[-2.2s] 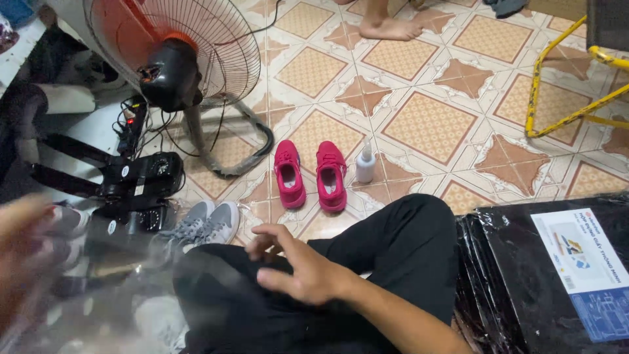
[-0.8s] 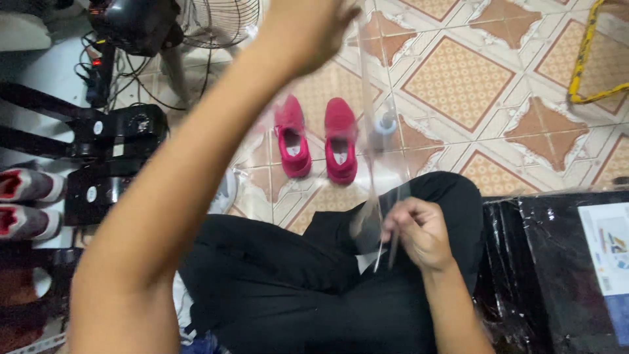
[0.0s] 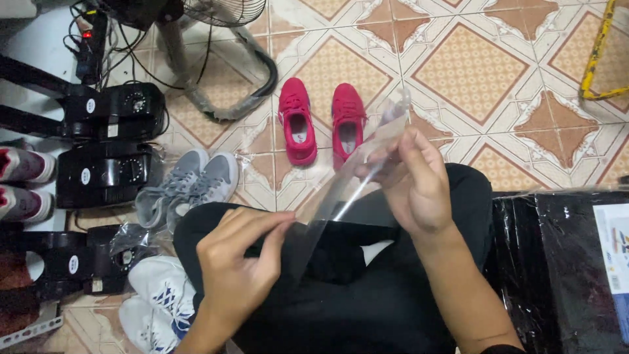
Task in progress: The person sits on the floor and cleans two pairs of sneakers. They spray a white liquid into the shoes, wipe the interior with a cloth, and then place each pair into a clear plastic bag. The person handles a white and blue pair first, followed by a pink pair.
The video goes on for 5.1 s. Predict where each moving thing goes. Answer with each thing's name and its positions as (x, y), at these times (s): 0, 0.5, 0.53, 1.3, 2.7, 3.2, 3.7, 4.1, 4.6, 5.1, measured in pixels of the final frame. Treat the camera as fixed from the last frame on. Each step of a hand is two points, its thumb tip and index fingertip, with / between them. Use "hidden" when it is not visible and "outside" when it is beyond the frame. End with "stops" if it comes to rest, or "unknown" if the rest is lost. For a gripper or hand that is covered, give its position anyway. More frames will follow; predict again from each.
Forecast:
clear plastic bag: (346, 182) (351, 149) (352, 151) (375, 155) (356, 170) (357, 159) (352, 161) (358, 153) (392, 131) (359, 143)
left hand: (284, 227)/(290, 215) (325, 218)/(321, 221) (326, 222)/(322, 223) (356, 217)/(364, 198) (378, 201)/(345, 206) (378, 208)/(358, 200) (300, 147)/(288, 150) (307, 100)/(314, 97) (358, 126)/(372, 115) (345, 117)/(355, 106)
right hand: (410, 140)/(394, 152) (365, 197)/(416, 152) (365, 199)/(411, 161) (397, 201)/(390, 198) (390, 215)/(401, 201) (378, 180)/(374, 185) (413, 187)/(414, 198) (423, 178)/(423, 182) (354, 166)/(349, 154) (337, 153)/(339, 153)

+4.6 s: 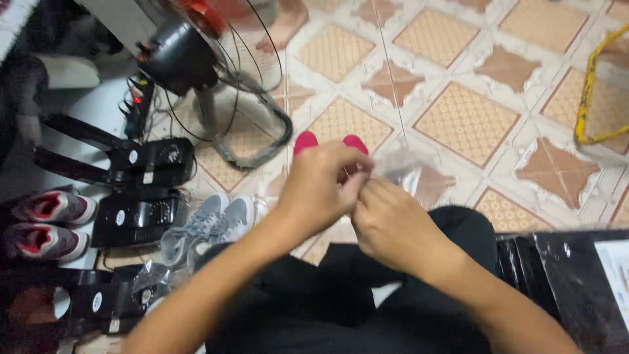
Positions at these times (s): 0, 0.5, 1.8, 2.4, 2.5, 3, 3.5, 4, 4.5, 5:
clear plastic bag: (388, 182) (364, 193) (343, 193) (352, 164) (346, 166) (359, 180) (364, 164) (368, 172) (394, 182) (387, 190)
left hand: (358, 178)/(370, 169) (350, 170)/(358, 162) (348, 210)/(353, 200) (381, 227)/(349, 195) (385, 223)/(346, 184) (369, 236)/(380, 220) (382, 243)/(387, 233) (411, 281)/(414, 278) (405, 296)/(407, 298) (361, 246)/(337, 214)
right hand: (358, 213)/(354, 202) (345, 202)/(347, 202) (369, 173)/(361, 160) (366, 136)/(338, 125) (372, 138)/(338, 124) (366, 142)/(347, 131) (369, 122)/(337, 118) (360, 105)/(339, 87) (365, 77)/(353, 61) (295, 151)/(308, 83)

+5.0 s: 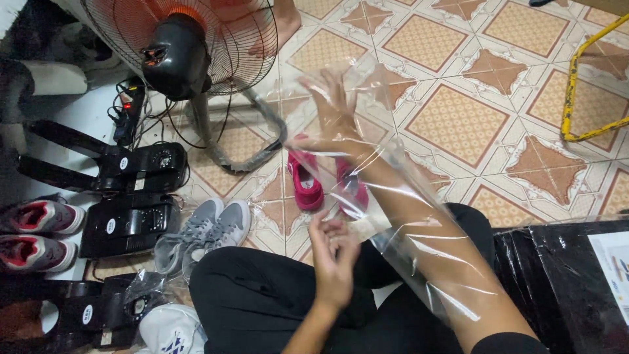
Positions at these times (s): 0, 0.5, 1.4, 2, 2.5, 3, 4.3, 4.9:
clear plastic bag: (378, 187) (367, 175) (380, 178) (388, 176) (338, 153) (320, 190) (331, 205) (344, 222)
left hand: (354, 243)/(330, 212) (331, 211)/(332, 208) (411, 343)/(415, 339) (364, 192)/(351, 173) (283, 110)/(260, 89) (303, 115)/(268, 101) (310, 153)/(262, 142) (319, 182)/(262, 178)
right hand: (285, 150)/(297, 81) (291, 156)/(286, 97) (344, 91)/(383, 58) (368, 89)/(415, 68) (372, 90)/(403, 67) (322, 153)/(338, 131) (352, 140)/(367, 120) (406, 173)/(381, 154)

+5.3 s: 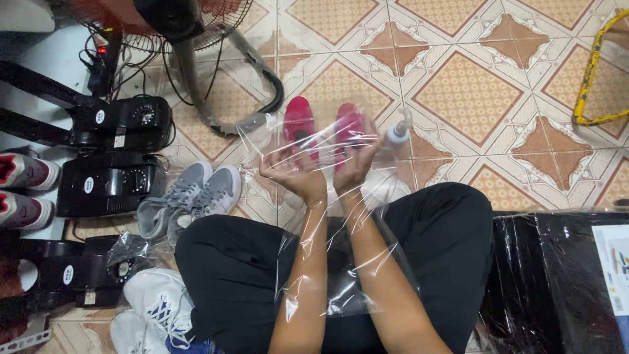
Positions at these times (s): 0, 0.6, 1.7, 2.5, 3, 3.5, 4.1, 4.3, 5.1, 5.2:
clear plastic bag: (332, 202) (330, 197) (339, 203) (339, 124) (313, 90) (306, 93) (302, 86) (300, 78) (291, 65) (284, 62)
pink sneaker (right foot): (348, 141) (348, 141) (348, 141) (348, 141) (348, 141) (348, 141) (349, 140) (351, 135) (336, 129) (334, 126)
left hand: (301, 149)/(264, 154) (300, 135)/(252, 133) (390, 334)/(366, 304) (303, 168)/(293, 165) (297, 104)/(293, 110) (304, 96)/(302, 96) (298, 78)/(296, 78) (290, 71)/(289, 72) (289, 61)/(287, 62) (290, 61)/(286, 61)
right hand: (345, 138)/(373, 119) (356, 124)/(375, 114) (316, 138)/(339, 114) (360, 40)/(345, 42) (325, 157)/(327, 132) (339, 189)/(340, 183) (336, 187)/(340, 164) (335, 184)/(327, 157) (329, 165)/(313, 151) (329, 158)/(309, 145)

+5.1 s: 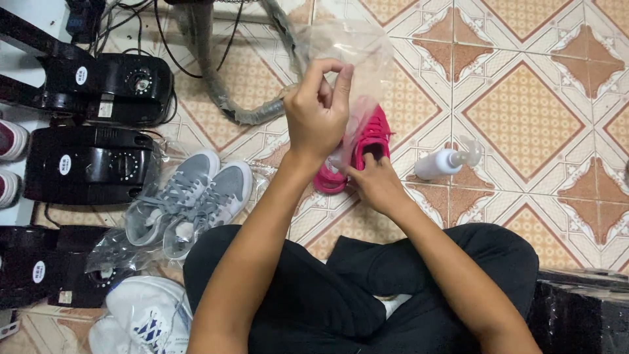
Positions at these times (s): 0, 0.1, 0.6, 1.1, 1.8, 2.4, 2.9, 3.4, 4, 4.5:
clear plastic bag: (349, 79) (340, 72) (330, 73) (325, 83) (332, 106) (338, 126) (337, 136) (337, 141) (358, 132) (349, 135)
pink sneaker (left foot): (334, 162) (335, 158) (341, 198) (361, 292) outside (414, 303) (387, 296) (384, 312) (377, 287) (375, 267)
pink sneaker (right foot): (371, 143) (370, 139) (379, 176) (399, 238) (426, 272) (430, 248) (413, 252) (409, 263) (403, 239) (409, 229)
left hand: (347, 72)/(345, 73) (348, 72)/(344, 71) (346, 82)/(341, 71) (367, 134)/(355, 114) (366, 160)/(363, 155) (354, 179)/(354, 171) (379, 206)/(376, 198) (381, 198)/(380, 193) (360, 209)/(367, 200) (346, 223)/(346, 216)
right hand: (353, 181)/(337, 161) (355, 173)/(334, 154) (379, 216)/(362, 206) (424, 296)/(396, 262) (445, 349)/(416, 308) (439, 326)/(420, 291) (398, 311)/(388, 282) (391, 320)/(378, 290) (367, 325)/(376, 275) (367, 310)/(378, 264)

